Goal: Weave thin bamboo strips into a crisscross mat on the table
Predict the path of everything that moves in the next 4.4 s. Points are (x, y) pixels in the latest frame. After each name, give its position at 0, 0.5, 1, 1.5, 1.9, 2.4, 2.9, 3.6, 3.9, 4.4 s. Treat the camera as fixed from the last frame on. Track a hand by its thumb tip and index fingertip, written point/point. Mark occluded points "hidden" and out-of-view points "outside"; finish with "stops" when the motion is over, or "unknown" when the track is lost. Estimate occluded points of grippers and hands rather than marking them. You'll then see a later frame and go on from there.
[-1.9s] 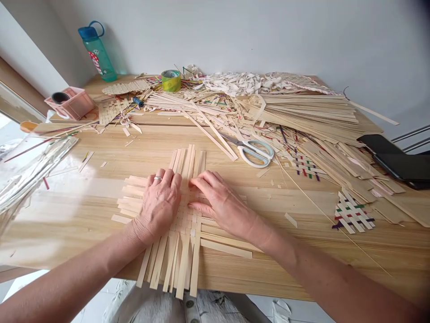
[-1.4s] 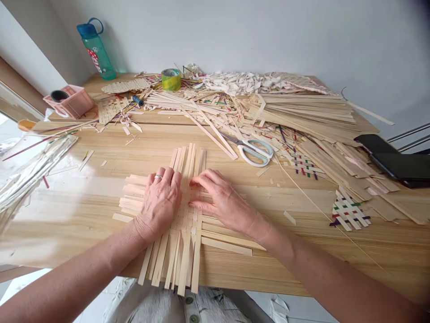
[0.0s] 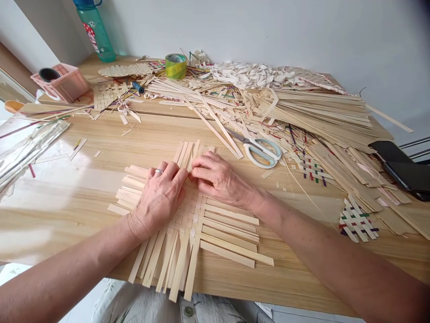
right hand: (198, 177)/(192, 183) (196, 180)/(193, 187) (200, 176)/(188, 181) (199, 179)/(188, 183) (213, 167)/(199, 168) (199, 181)/(189, 181) (191, 181)/(188, 183) (198, 172)/(195, 179) (200, 171)/(196, 170) (188, 170)/(196, 180)

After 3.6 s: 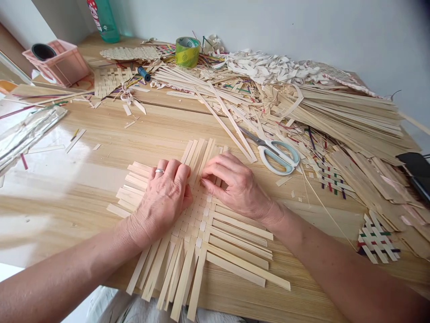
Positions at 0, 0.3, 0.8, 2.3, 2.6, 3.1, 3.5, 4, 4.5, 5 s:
left hand: (181, 184)/(192, 185) (180, 186)/(192, 187) (182, 184)/(193, 184) (183, 182)/(191, 185) (176, 177)/(186, 176) (179, 179)/(184, 181) (164, 165)/(172, 163) (168, 170)/(178, 173) (177, 169)/(183, 172) (189, 170)/(184, 176)
right hand: (208, 175)/(204, 182) (209, 173)/(204, 172) (197, 172)/(205, 183) (193, 173)/(204, 181) (203, 166)/(214, 173) (200, 180)/(198, 185) (202, 176)/(197, 178) (190, 182)/(176, 173) (207, 176)/(197, 184) (201, 178)/(191, 183)

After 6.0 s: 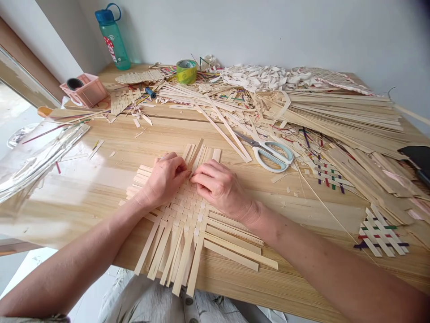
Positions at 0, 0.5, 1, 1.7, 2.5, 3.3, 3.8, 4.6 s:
left hand: (187, 171)/(184, 176) (178, 168)/(181, 164) (179, 168)/(185, 169) (177, 166)/(186, 166) (173, 190)/(173, 185) (182, 185)/(188, 186) stops
right hand: (198, 180)/(192, 185) (196, 181)/(186, 182) (198, 181)/(186, 183) (194, 183)/(176, 184) (191, 191)/(180, 177) (200, 198)/(201, 192) stops

